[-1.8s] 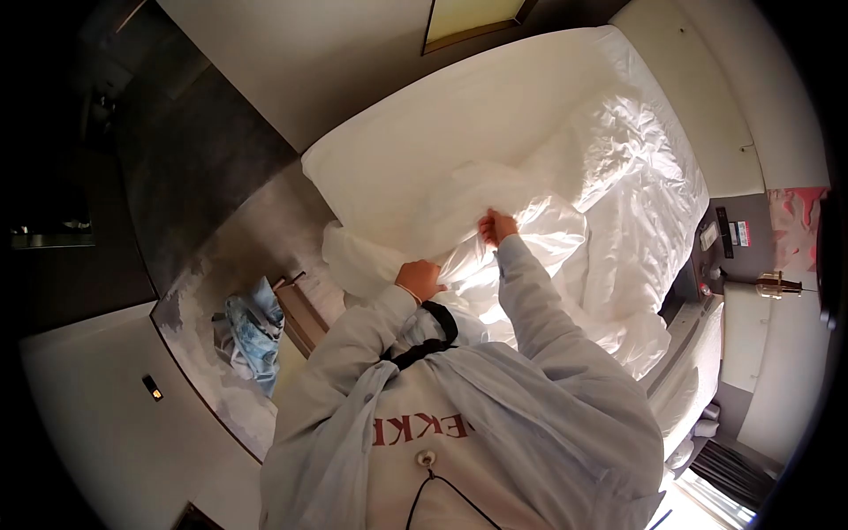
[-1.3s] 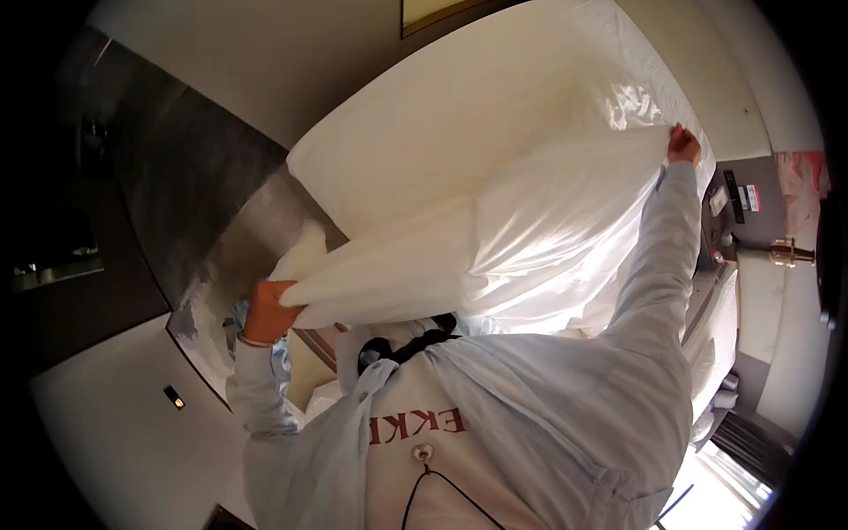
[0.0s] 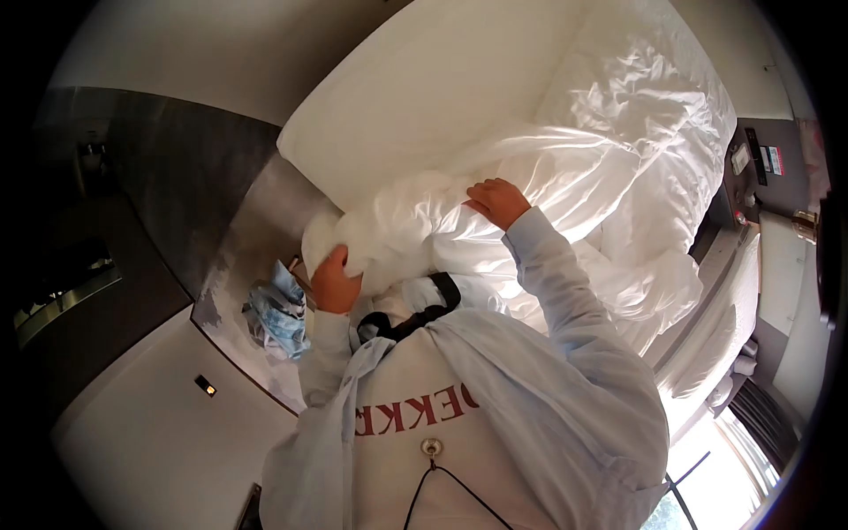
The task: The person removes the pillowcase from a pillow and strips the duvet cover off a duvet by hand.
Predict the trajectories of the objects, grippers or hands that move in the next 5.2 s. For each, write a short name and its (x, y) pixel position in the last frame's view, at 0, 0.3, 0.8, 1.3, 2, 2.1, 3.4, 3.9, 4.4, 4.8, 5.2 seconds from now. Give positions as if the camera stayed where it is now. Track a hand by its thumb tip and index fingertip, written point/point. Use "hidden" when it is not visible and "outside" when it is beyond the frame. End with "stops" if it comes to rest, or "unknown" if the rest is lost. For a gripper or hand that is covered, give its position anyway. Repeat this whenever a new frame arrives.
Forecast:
white duvet cover: (497, 205) (527, 193) (529, 200) (502, 174) (504, 219) (524, 225) (580, 193) stops
left hand: (363, 268)/(351, 253) (435, 204)/(441, 182) (465, 263)/(481, 248) (355, 274)/(381, 254) (423, 335)/(421, 332) (401, 351)/(404, 348) (279, 208)/(277, 204) (177, 183)/(164, 193) (191, 93)/(178, 99) (212, 58)/(199, 61) (214, 4)/outside
right hand: (468, 205)/(476, 200) (499, 229)/(509, 226) (588, 202)/(588, 194) (690, 148)/(683, 149) (566, 84)/(565, 83) (640, 102)/(638, 110) (393, 241)/(401, 237) (251, 165)/(259, 164) (241, 80)/(249, 78) (277, 71)/(281, 66) outside

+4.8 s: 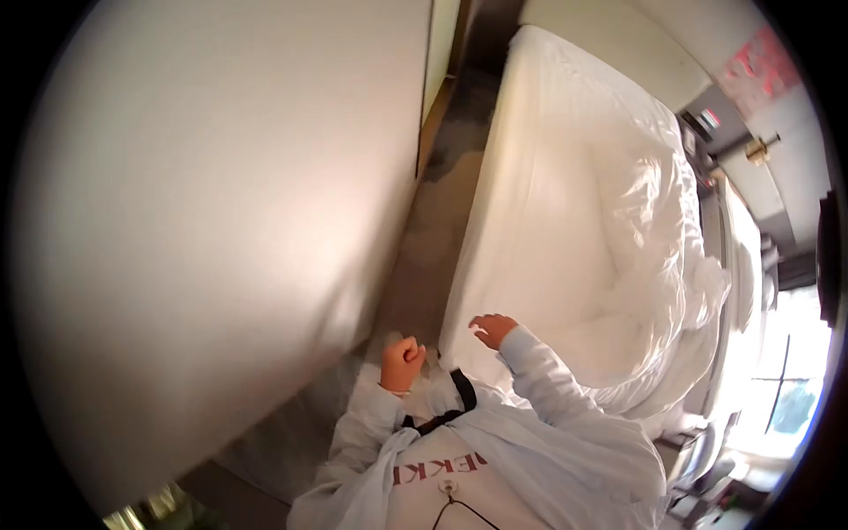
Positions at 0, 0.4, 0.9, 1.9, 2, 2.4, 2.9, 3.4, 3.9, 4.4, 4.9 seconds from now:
white duvet cover: (649, 291) (649, 291) (649, 291) (649, 291) (649, 291) (649, 291) (624, 239) (626, 110) (606, 204) stops
white quilted duvet: (662, 258) (662, 258) (662, 258) (662, 258) (662, 258) (662, 258) (662, 258) (662, 258) (662, 258) (596, 224) (596, 222)
left hand: (424, 350)/(409, 359) (390, 281)/(368, 248) (458, 169)/(458, 157) (584, 141)/(586, 146) (590, 133)/(591, 139) (564, 145)/(574, 142) (594, 150)/(591, 143) (599, 25)/(601, 31) (555, 106)/(560, 109) (556, 129)/(558, 135) (589, 189)/(595, 186)
right hand: (478, 331)/(473, 324) (495, 247)/(490, 236) (549, 164)/(547, 158) (568, 184)/(573, 182) (567, 175)/(571, 175) (538, 120)/(540, 124) (532, 113)/(535, 116) (591, 105)/(589, 111) (549, 190)/(543, 194) (575, 236)/(570, 243) (589, 174)/(586, 179)

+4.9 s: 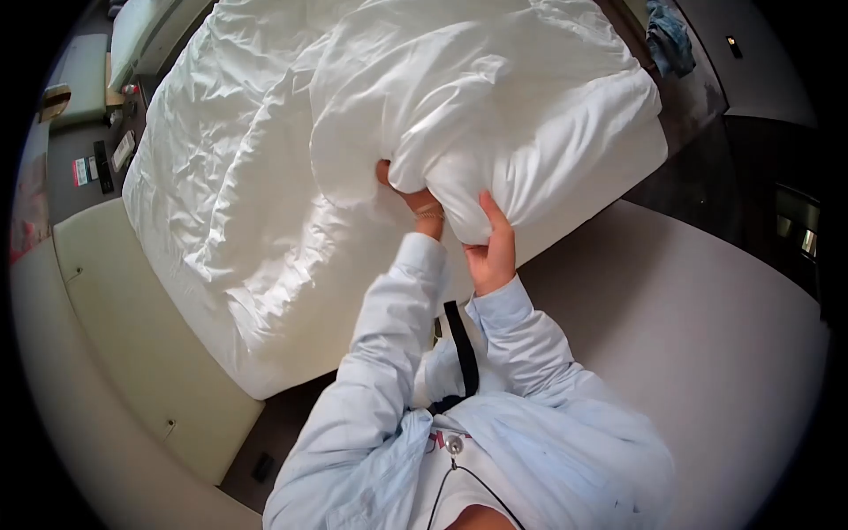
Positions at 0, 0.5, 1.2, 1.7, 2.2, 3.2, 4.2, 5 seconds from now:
white duvet cover: (404, 113) (360, 121) (337, 227) (374, 95) (246, 242) (289, 266) (251, 195) (203, 270)
white quilted duvet: (437, 106) (377, 103) (352, 165) (393, 155) (381, 129) (316, 155) (316, 155) (294, 229)
left hand: (418, 161)/(391, 156) (331, 297)/(332, 285) (338, 342)/(309, 324) (393, 223)/(380, 193) (244, 428)/(230, 413) (363, 297)/(351, 303) (350, 282)/(322, 250) (348, 317)/(336, 314)
right hand: (488, 199)/(478, 191) (564, 67)/(573, 64) (543, 236)/(557, 218) (546, 263)/(557, 242) (636, 94)/(622, 99) (356, 175)/(376, 197) (371, 207)/(354, 204) (330, 266)/(336, 252)

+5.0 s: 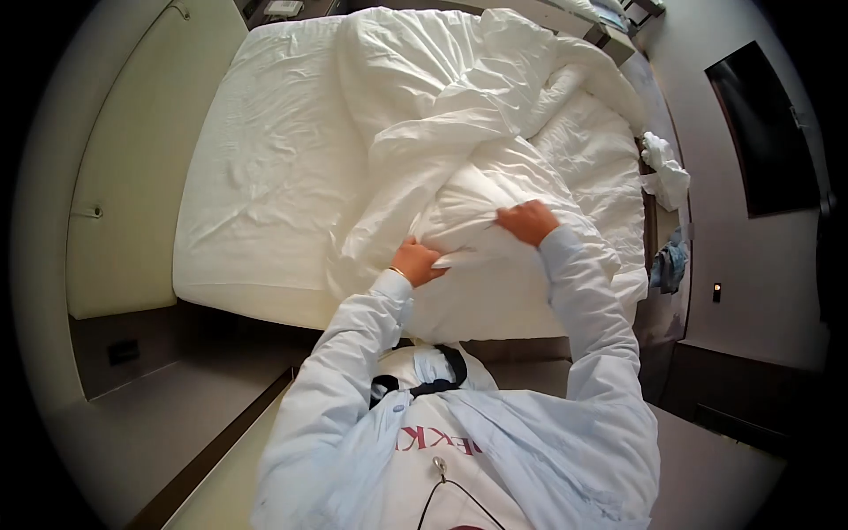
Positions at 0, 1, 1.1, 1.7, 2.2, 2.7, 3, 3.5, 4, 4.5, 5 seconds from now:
white duvet cover: (411, 139) (431, 56) stops
white quilted duvet: (523, 185) (417, 148) (413, 151) (318, 194) (436, 204) (436, 204) (436, 204) (436, 204) (599, 215) (650, 234) (453, 180)
left hand: (444, 269)/(432, 262) (351, 250)/(357, 251) (384, 253)/(384, 256) (126, 207)/(145, 203) (280, 284)/(277, 268) (371, 235)/(359, 246) (434, 237)/(420, 243) (575, 262)/(566, 257) (601, 288)/(600, 288) (623, 286)/(621, 285) (665, 268)/(664, 269)
right hand: (499, 222)/(511, 218) (461, 240)/(472, 240) (450, 241)/(464, 240) (215, 308)/(222, 304) (354, 280)/(342, 273) (589, 317)/(586, 311) (607, 328)/(604, 324) (644, 328)/(644, 322) (642, 289)/(632, 295) (681, 298)/(671, 299) (680, 301)/(673, 298)

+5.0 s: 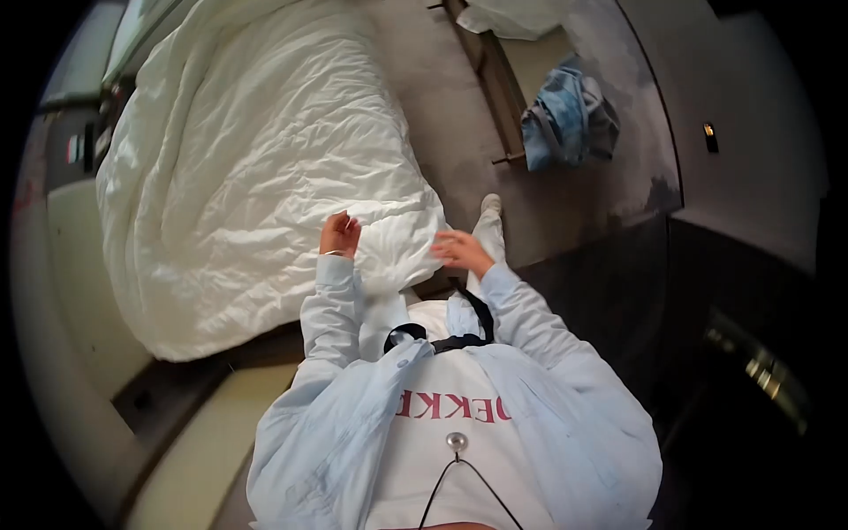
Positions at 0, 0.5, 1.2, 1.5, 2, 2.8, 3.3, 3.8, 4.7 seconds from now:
white duvet cover: (152, 132) (152, 132) (152, 132) (152, 132) (152, 132) (152, 132) (152, 132) (192, 106) (189, 87)
left hand: (345, 212)/(341, 216) (377, 190)/(383, 180) outside outside outside outside outside (185, 36)/(183, 46) outside
right hand: (445, 243)/(438, 236) (607, 116)/(599, 107) outside outside outside unknown

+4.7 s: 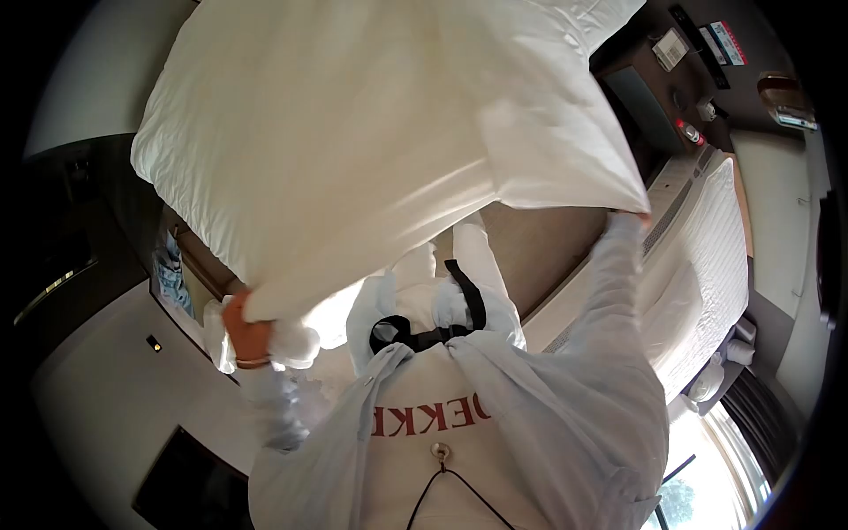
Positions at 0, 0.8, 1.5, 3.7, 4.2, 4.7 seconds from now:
white duvet cover: (437, 132) (524, 108) (472, 90) outside (494, 38) (510, 30)
left hand: (264, 301)/(260, 296) (482, 154)/(478, 139) (298, 147)/(292, 137) (539, 68)/(522, 70) (581, 98)/(564, 104) (606, 60)/(586, 60)
right hand: (640, 190)/(631, 185) (670, 159)/(658, 150) (690, 153)/(679, 142) unknown

